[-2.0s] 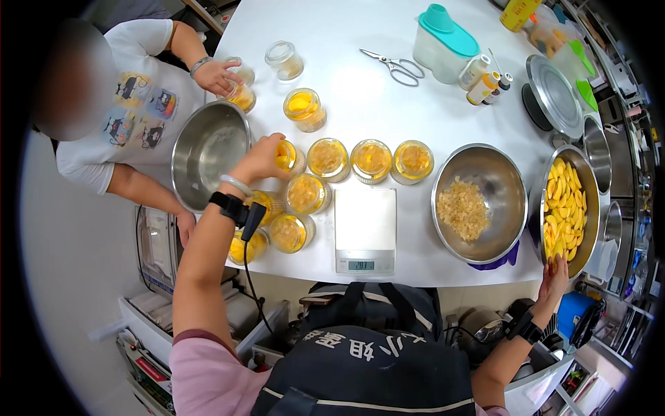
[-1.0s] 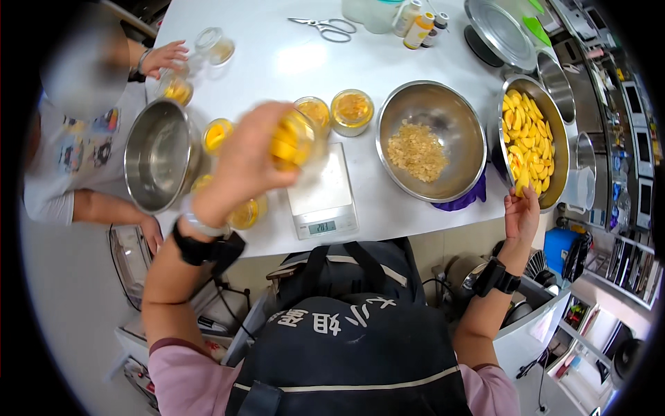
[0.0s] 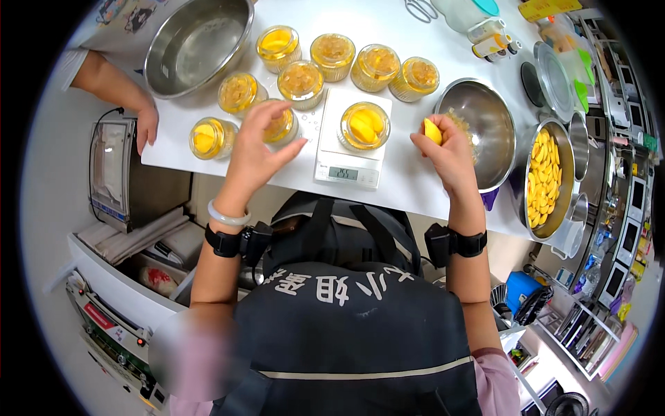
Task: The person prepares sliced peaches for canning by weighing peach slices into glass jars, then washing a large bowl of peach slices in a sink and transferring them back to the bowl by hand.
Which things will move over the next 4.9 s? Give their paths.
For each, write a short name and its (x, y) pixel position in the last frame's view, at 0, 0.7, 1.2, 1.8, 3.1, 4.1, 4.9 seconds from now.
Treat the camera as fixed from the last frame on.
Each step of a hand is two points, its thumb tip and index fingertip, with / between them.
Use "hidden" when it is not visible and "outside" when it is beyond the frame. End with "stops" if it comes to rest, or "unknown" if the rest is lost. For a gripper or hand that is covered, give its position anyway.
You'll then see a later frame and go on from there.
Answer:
glass jar of peach slices: (364, 127) (364, 127) (364, 127) (361, 126) (375, 129) stops
small bunch of peach slices: (432, 131) (403, 122) (377, 126) (370, 122) (378, 125) (387, 131) (379, 127)
left hand: (303, 143)/(291, 106) (284, 144)/(274, 115) (288, 146)/(278, 119) (357, 149)/(352, 98) (377, 150)/(371, 108) stops
right hand: (413, 134)/(418, 127) (387, 128)/(392, 122) (367, 132)/(378, 120) (365, 134)/(376, 115) (368, 133)/(381, 119) (388, 141)/(383, 118) (377, 139)/(383, 120)

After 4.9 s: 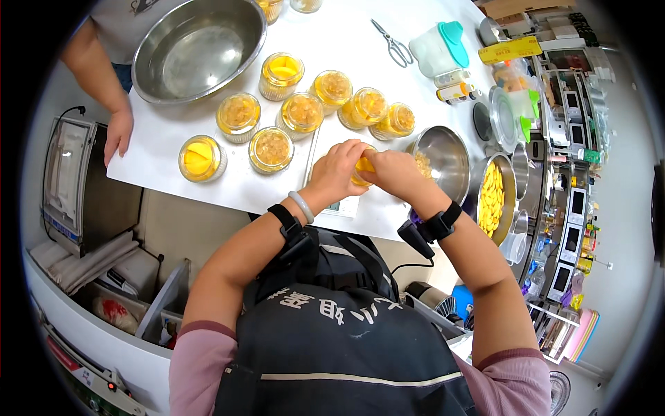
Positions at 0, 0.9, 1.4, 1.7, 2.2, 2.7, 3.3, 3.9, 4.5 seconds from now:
small bunch of peach slices: (366, 164) hidden hidden hidden (371, 159) (451, 203) (437, 241) (446, 242) (485, 222)
right hand: (365, 175)/(369, 158) (378, 169)/(373, 159) (377, 171)/(380, 161) (369, 172)/(381, 163) (362, 166)/(373, 163) (459, 195)/(447, 189) (445, 230)/(434, 226) (453, 232)/(442, 230) (488, 216)/(489, 212)

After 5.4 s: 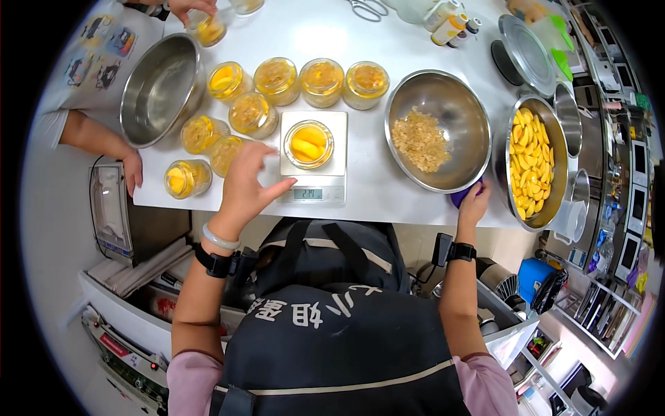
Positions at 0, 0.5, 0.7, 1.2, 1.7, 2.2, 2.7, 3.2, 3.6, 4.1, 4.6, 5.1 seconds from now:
purple cloth: (464, 196) (443, 199) stops
handful of amber peach gum: hidden hidden hidden hidden (438, 142) (469, 135) (468, 140) (342, 123) (332, 127) (308, 142) hidden hidden
left hand: (294, 186)/(273, 154) (319, 225)/(335, 207) (318, 225)/(336, 206) (320, 220)/(339, 199) (292, 214)/(295, 208) (266, 205)/(268, 192) (264, 200)/(265, 185) (316, 169)/(299, 121) (323, 163)/(308, 121) (322, 163)/(307, 121) (303, 174)/(282, 121) (278, 167)/(264, 127)
right hand: (476, 181)/(480, 181) (483, 175)/(495, 163) (437, 135)/(456, 110) (411, 149)/(427, 117) (434, 127)/(432, 125) (480, 126)/(478, 114) (479, 121)/(478, 120) (354, 91)/(344, 102) (347, 101)/(330, 112) (342, 102)/(329, 127) (449, 89)/(451, 105) (448, 133)/(448, 127)

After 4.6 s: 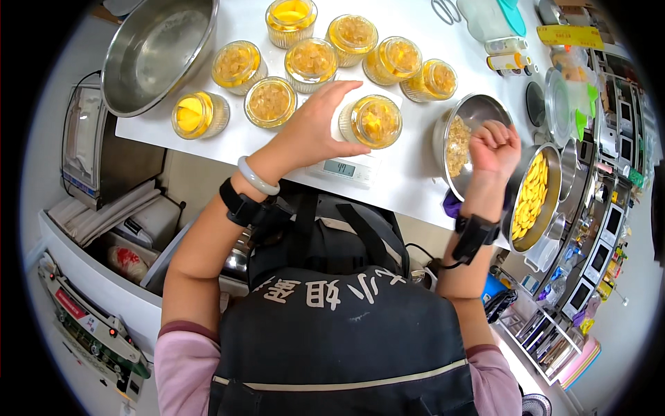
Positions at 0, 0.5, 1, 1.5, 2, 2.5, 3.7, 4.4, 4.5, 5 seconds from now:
glass jar of peach slices: (372, 122) (372, 122) (372, 122) (372, 122) (372, 122) (372, 120) (413, 172) stops
left hand: (365, 150)/(362, 86) (343, 133)/(339, 83) (349, 136)/(346, 90) (364, 138)/(363, 92) (380, 131)/(381, 69) (372, 146)/(382, 88) (408, 189)/(415, 140) (130, 93)/(135, 96) (136, 97)/(141, 101) (137, 108)/(129, 113)
right hand: (510, 123)/(507, 138) (476, 150)/(475, 144) (464, 127)/(460, 115) (406, 116)/(398, 99) (472, 161)/(482, 146) (458, 167)/(467, 144) (440, 162)/(442, 161) (431, 180)/(434, 173) (438, 187)/(442, 178) (459, 200)/(479, 199)

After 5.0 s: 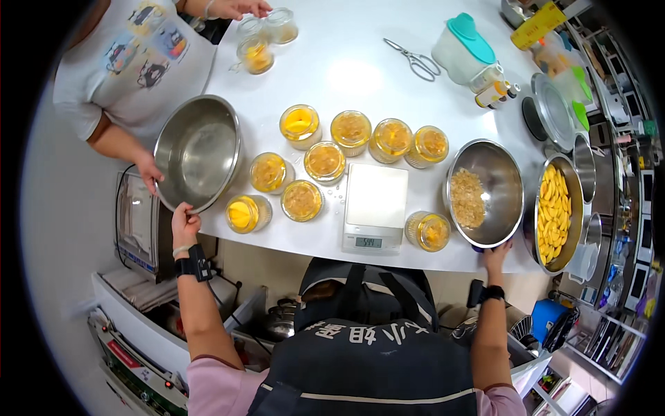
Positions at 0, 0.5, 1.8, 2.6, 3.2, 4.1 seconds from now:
steel bowl of amber peach gum: (484, 193) (484, 193) (516, 193) (577, 119) stops
steel basin of water: (197, 154) (362, 8) stops
purple cloth: (480, 249) (481, 257) (504, 251) stops
left hand: (190, 205)/(183, 209) (165, 208)/(166, 206) (464, 188)/(462, 168) (515, 215)/(508, 198) (527, 211)/(519, 192) (521, 206)/(516, 190)
right hand: (488, 241)/(507, 233) (496, 241)/(513, 234) (524, 239)/(524, 221) (582, 145)/(575, 142) (572, 220)/(575, 215) (563, 239)/(570, 235)

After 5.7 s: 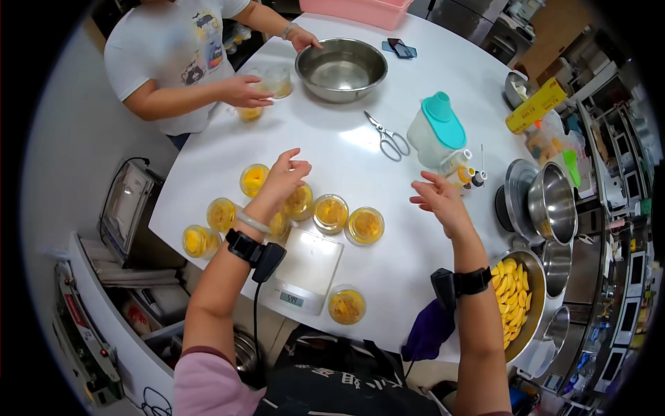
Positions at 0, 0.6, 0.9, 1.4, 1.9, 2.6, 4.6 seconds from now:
steel basin of water: (341, 70) (341, 70) (341, 70) (344, 122) (410, 179) (431, 243) (422, 245)
left hand: (309, 165)/(300, 152) (302, 125)/(288, 116) (283, 92)/(274, 75) (285, 92)/(287, 93) (347, 132)/(348, 128) (391, 196)/(393, 194) (494, 273)/(478, 265)
right hand: (419, 182)/(426, 173) (396, 145)/(405, 153) (395, 122)/(411, 132) (397, 144)/(408, 131) (473, 227)/(487, 211) (452, 292)/(466, 285) (517, 280)/(510, 280)

